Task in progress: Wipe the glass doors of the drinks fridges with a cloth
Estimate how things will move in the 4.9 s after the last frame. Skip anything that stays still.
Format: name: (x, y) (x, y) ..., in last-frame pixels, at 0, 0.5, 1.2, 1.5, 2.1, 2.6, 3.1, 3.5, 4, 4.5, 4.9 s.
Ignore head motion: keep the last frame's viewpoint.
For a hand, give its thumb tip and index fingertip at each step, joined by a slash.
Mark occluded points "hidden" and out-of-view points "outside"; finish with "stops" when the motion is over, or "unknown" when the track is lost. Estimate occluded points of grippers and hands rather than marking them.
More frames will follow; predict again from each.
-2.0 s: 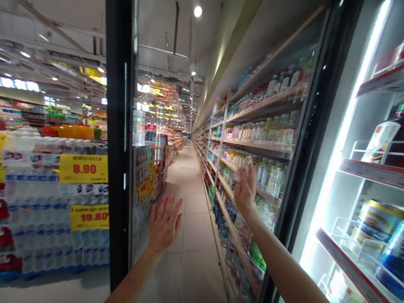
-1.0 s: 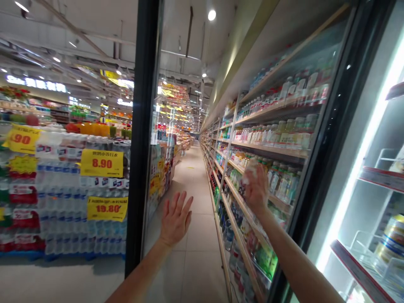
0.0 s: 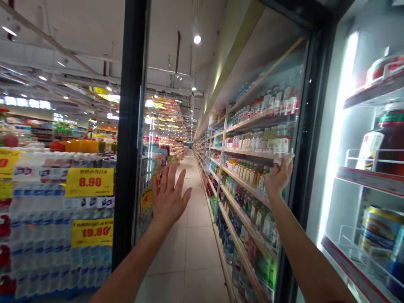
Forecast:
small white cloth: (282, 162) (263, 163) (263, 142) (215, 154) (258, 142) (237, 166) (229, 188) (227, 208) (240, 195) (221, 149) (188, 149)
right hand: (268, 169)/(273, 157) (259, 172)/(260, 160) (254, 155)/(254, 143) (230, 158)/(222, 149) (245, 156)/(243, 143) (237, 179)/(232, 168) (238, 199)/(232, 189) (234, 218)/(229, 207) (231, 208)/(230, 196) (216, 173)/(211, 160) (186, 172)/(176, 161)

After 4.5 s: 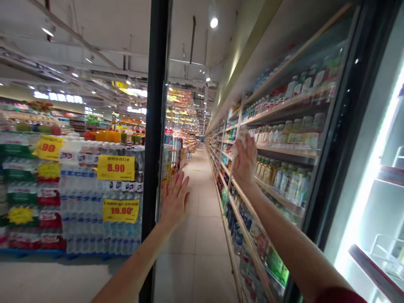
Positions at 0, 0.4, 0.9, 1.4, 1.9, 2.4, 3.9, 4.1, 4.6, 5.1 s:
small white cloth: (241, 141) (206, 140) (194, 165) (218, 199) (233, 202) (305, 168) (288, 122) (323, 117) (265, 115) (238, 115)
left hand: (185, 194)/(188, 178) (163, 183)/(163, 166) (167, 183)/(164, 166) (187, 183)/(183, 165) unknown
right hand: (234, 166)/(230, 152) (204, 163)/(195, 151) (198, 192)/(188, 184) (229, 201)/(219, 196) (244, 203)/(234, 197) (290, 179)/(292, 167) (296, 136)/(299, 121) (306, 124)/(310, 109) (258, 130)/(257, 113) (245, 131)/(237, 118)

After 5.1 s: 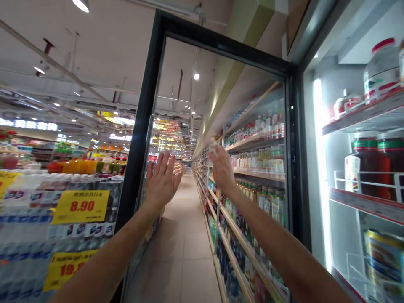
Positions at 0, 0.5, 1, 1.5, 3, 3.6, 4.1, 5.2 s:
small white cloth: (213, 151) (199, 166) (157, 173) (248, 149) (251, 187) (253, 223) (220, 231) (215, 205)
left hand: (179, 174)/(175, 156) (176, 174)/(172, 158) (157, 178)/(152, 159) (170, 179)/(172, 165) (204, 204)/(203, 185) (202, 202)/(200, 183) (197, 232)/(201, 214) (197, 231)/(199, 213)
right hand: (220, 164)/(213, 153) (213, 170)/(205, 159) (174, 174)/(163, 168) (237, 165)/(234, 153) (249, 204)/(247, 192) (252, 233)/(253, 219) (232, 240)/(226, 227) (225, 215)/(220, 203)

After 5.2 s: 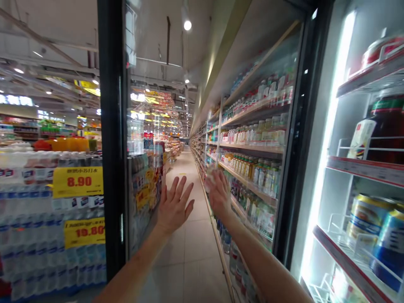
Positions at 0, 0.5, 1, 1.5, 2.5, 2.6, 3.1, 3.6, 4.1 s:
small white cloth: (211, 175) (233, 173) (258, 166) (255, 165) (218, 181) (197, 160) (171, 131) (192, 164) (179, 163)
left hand: (193, 199)/(194, 183) (193, 199)/(194, 183) (192, 199)/(194, 183) (193, 199)/(194, 183) (208, 187)/(219, 177) (199, 174)/(205, 161) (192, 159)/(196, 145) (188, 174)/(196, 164) (179, 176)/(187, 166)
right hand: (221, 185)/(216, 173) (236, 185)/(233, 173) (248, 180)/(250, 168) (241, 179)/(246, 165) (228, 179)/(234, 164) stops

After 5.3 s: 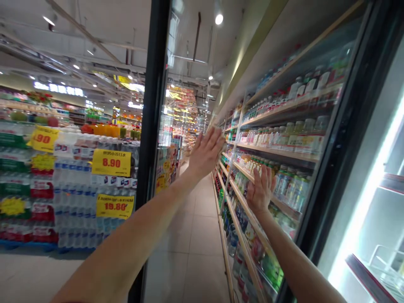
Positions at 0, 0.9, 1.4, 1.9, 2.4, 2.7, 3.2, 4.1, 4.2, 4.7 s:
small white cloth: (217, 135) (234, 151) (209, 164) (181, 157) (217, 198) (205, 163) (236, 186) (249, 138) (241, 128) (258, 151)
left hand: (221, 163)/(229, 152) (230, 164)/(241, 156) (204, 171)/(214, 162) (191, 179)/(198, 167) (206, 200)/(219, 197) (205, 187)/(215, 180) (230, 186)/(241, 182) (247, 158)/(257, 150) (246, 154)/(255, 146) (254, 162)/(261, 156)
right hand: (250, 184)/(255, 169) (251, 184)/(259, 169) (251, 183)/(258, 169) (250, 183)/(258, 169) (250, 184)/(258, 169) (250, 183)/(258, 169) (250, 186)/(258, 171) (263, 186)/(277, 175) stops

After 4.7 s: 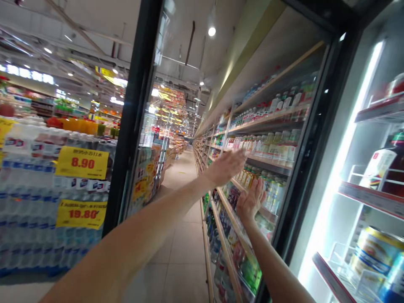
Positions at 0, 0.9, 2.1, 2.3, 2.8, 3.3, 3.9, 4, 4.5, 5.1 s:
small white cloth: (241, 157) (226, 165) (200, 192) (149, 182) (191, 208) (175, 174) (210, 192) (197, 175) (175, 148) (208, 183)
left hand: (236, 168)/(244, 163) (215, 167)/(226, 160) (191, 203)/(201, 196) (166, 199)/(170, 187) (179, 212)/(189, 205) (179, 191)/(187, 181) (198, 193)/(209, 187) (196, 186)/(205, 179) (190, 173)/(195, 163) (197, 187)/(209, 181)
right hand: (245, 192)/(256, 180) (243, 191)/(255, 180) (237, 192)/(249, 179) stops

